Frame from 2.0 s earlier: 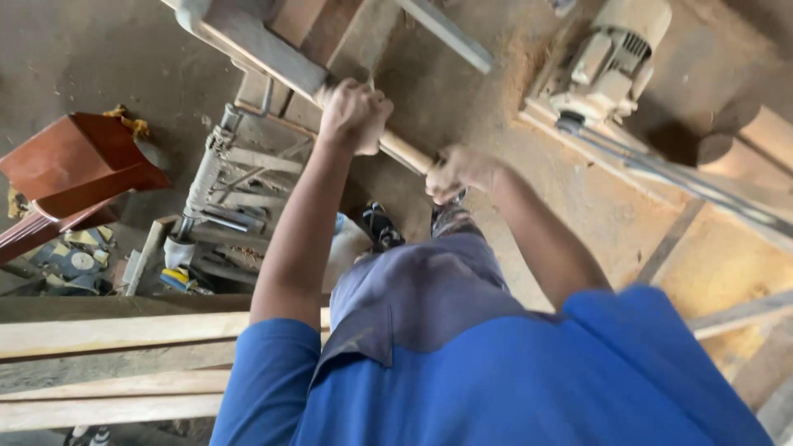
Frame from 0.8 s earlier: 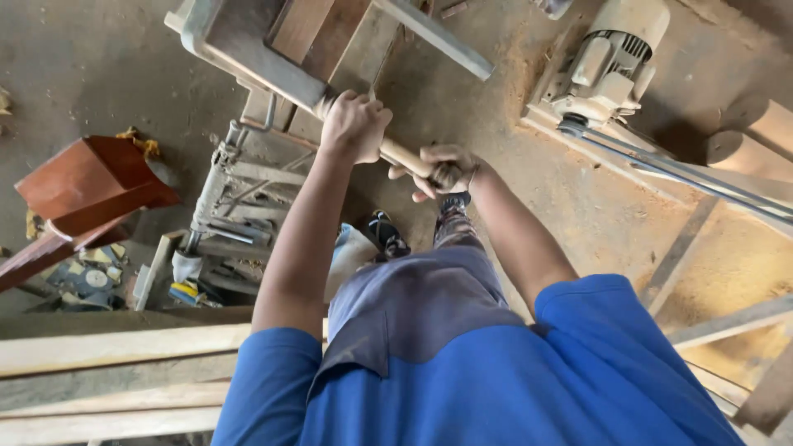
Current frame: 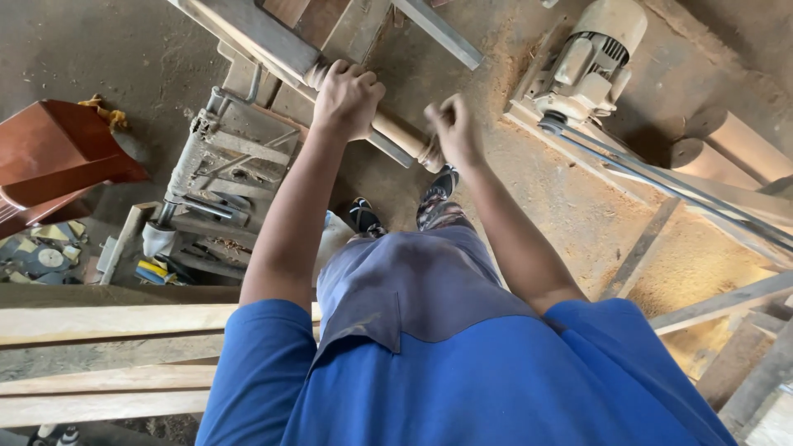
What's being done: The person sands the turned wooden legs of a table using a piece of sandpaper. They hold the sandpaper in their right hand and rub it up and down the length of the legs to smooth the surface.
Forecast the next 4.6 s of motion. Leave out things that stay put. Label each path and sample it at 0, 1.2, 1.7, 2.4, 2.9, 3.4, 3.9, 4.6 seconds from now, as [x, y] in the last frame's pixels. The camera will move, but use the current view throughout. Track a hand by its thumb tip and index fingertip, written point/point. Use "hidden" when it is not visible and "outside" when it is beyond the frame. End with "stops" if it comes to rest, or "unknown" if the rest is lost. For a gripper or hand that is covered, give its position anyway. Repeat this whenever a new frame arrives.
small folded piece of reddish sandpaper: [444, 118] hidden [435, 150] [422, 158] [435, 145] [413, 159] [423, 146] [438, 135]
left hand: [364, 107]/[372, 98] [461, 133]/[438, 150] [457, 132]/[439, 148] [456, 132]/[438, 149] [457, 132]/[425, 154] stops
right hand: [432, 108]/[439, 115] [415, 167]/[416, 158] [428, 152]/[430, 148] [412, 165]/[411, 155] [428, 157]/[435, 148] [408, 171]/[408, 159] [426, 165]/[422, 156] [433, 153]/[435, 142]

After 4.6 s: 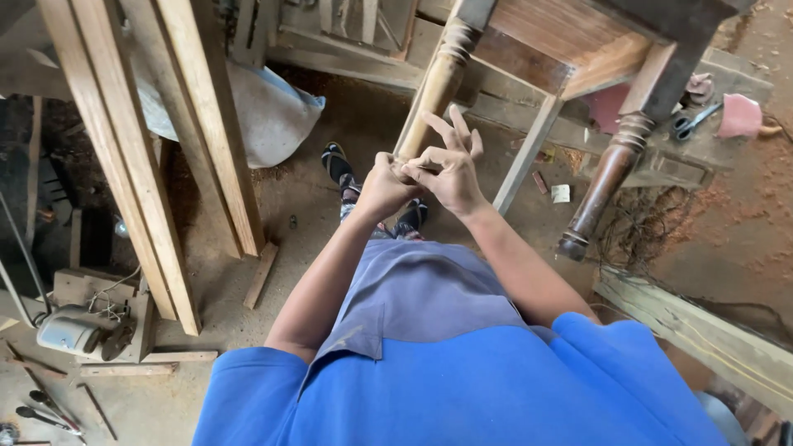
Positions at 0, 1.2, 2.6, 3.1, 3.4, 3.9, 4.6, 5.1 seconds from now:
small folded piece of reddish sandpaper: [419, 168] [405, 168] hidden hidden hidden hidden hidden [491, 200]
left hand: [429, 191]/[404, 170] [387, 193]/[382, 171] [436, 192]/[426, 188] [434, 186]/[421, 189] [439, 192]/[429, 194] [428, 189]/[419, 192] [395, 156]/[402, 182] [433, 182]/[402, 168]
right hand: [400, 167]/[411, 167] [387, 169]/[401, 165] [390, 155]/[389, 150] [401, 162]/[395, 154] [390, 154]/[390, 152] [376, 162]/[393, 160] [398, 161]/[406, 158] [475, 199]/[482, 196]

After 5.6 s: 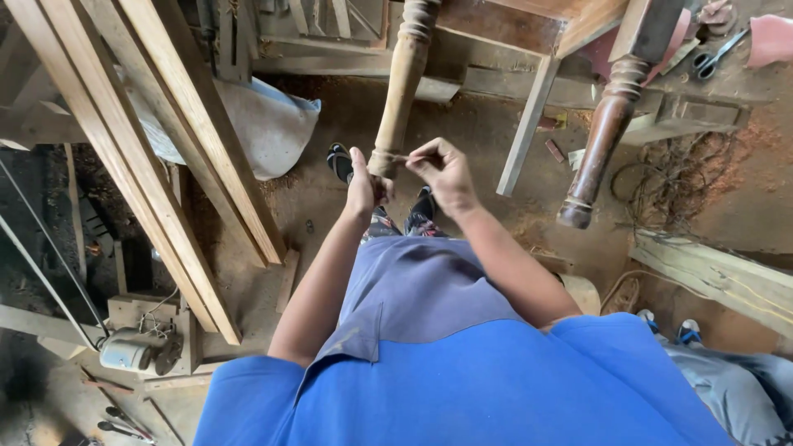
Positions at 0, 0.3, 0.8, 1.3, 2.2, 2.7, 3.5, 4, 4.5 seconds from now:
small folded piece of reddish sandpaper: [419, 159] [403, 172] [382, 150] [397, 158] hidden hidden hidden hidden [367, 157]
left hand: [353, 145]/[395, 178] [360, 151]/[390, 176] [358, 159]/[390, 172] [358, 158]/[387, 174] [350, 157]/[392, 173] [356, 157]/[376, 169] [402, 166]/[395, 168] [391, 163]/[368, 139] [371, 152]/[387, 157]
right hand: [408, 158]/[414, 152] [386, 165]/[398, 166] [369, 150]/[389, 155] [385, 155]/[401, 161] [363, 149]/[415, 98] [369, 147]/[400, 116] [380, 69]/[402, 64] [383, 68]/[413, 56] [380, 68]/[416, 55]

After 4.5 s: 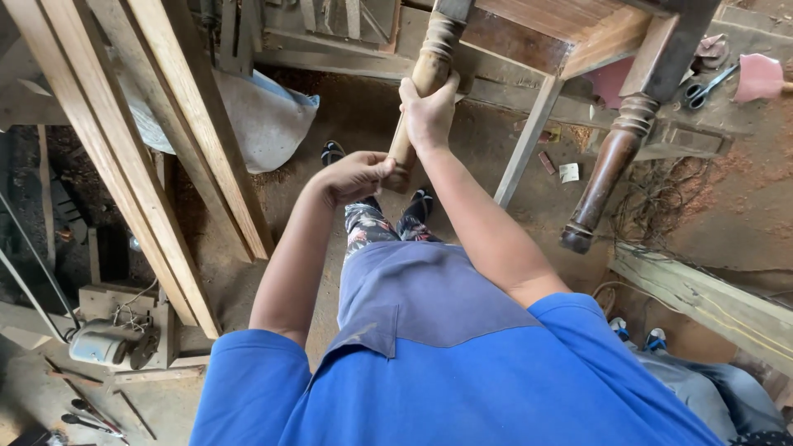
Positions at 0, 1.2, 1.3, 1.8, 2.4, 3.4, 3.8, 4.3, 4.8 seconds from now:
small folded piece of reddish sandpaper: [389, 168] hidden hidden [403, 179] hidden hidden [398, 182] hidden hidden
left hand: [395, 165]/[407, 169] [405, 178]/[368, 143] [403, 184]/[374, 147] [403, 176]/[424, 176] [410, 174]/[388, 147] [415, 184]/[409, 171] [413, 180]/[419, 176] [422, 191]/[413, 160] [439, 221]/[451, 195]
right hand: [407, 79]/[442, 66] [408, 82]/[439, 68] [408, 82]/[438, 70] [410, 81]/[433, 69] [409, 80]/[437, 65] [410, 83]/[431, 69] [407, 82]/[434, 67] [417, 94]/[436, 82] [459, 184]/[446, 185]

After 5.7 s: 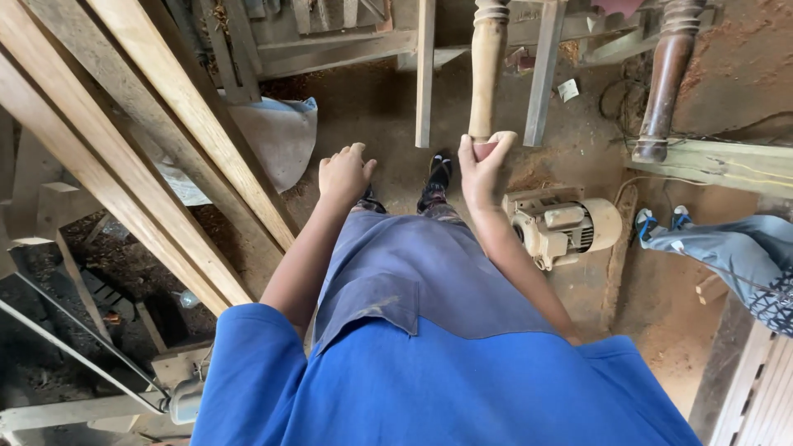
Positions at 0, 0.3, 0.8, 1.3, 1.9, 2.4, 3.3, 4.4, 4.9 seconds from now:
small folded piece of reddish sandpaper: [484, 150] [491, 147] [487, 141] [485, 137] [499, 149] [489, 64] hidden hidden hidden
left hand: [374, 163]/[362, 149] [339, 176]/[329, 164] [343, 177]/[333, 163] [345, 178]/[336, 165] [370, 162]/[362, 151] [495, 115]/[468, 96] [494, 102]/[466, 92] [477, 112]/[452, 94] [487, 104]/[457, 87]
right hand: [466, 138]/[492, 141] [471, 133]/[495, 139] [462, 135]/[493, 134] [461, 131]/[491, 134] [497, 132]/[498, 142] [508, 40]/[482, 51] [509, 44]/[462, 64] [500, 87]/[479, 84] [510, 24]/[486, 24]

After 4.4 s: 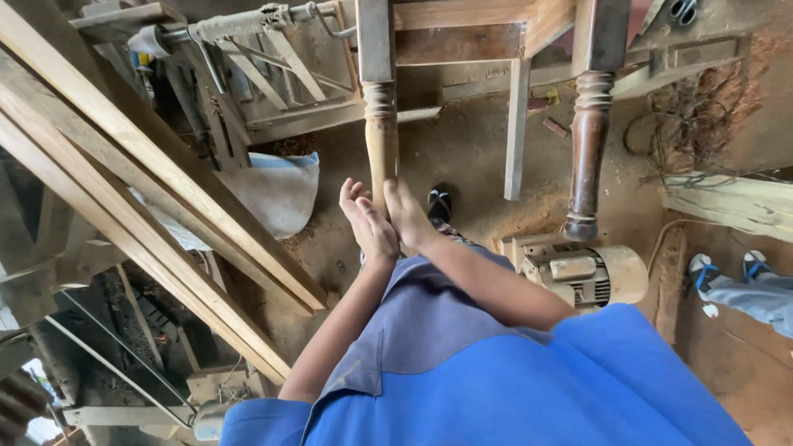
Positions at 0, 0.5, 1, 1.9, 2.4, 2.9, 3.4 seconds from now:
left hand: [358, 205]/[349, 183] [362, 199]/[348, 180] [347, 204]/[343, 183] [349, 205]/[346, 183] [338, 211]/[341, 187] [340, 209]/[348, 187] [344, 206]/[353, 186]
right hand: [390, 177]/[385, 169] [386, 124]/[380, 118] [377, 182]/[369, 178] [390, 164]/[385, 158] [375, 176]/[393, 156] [378, 197]/[387, 177] [381, 163]/[379, 148]

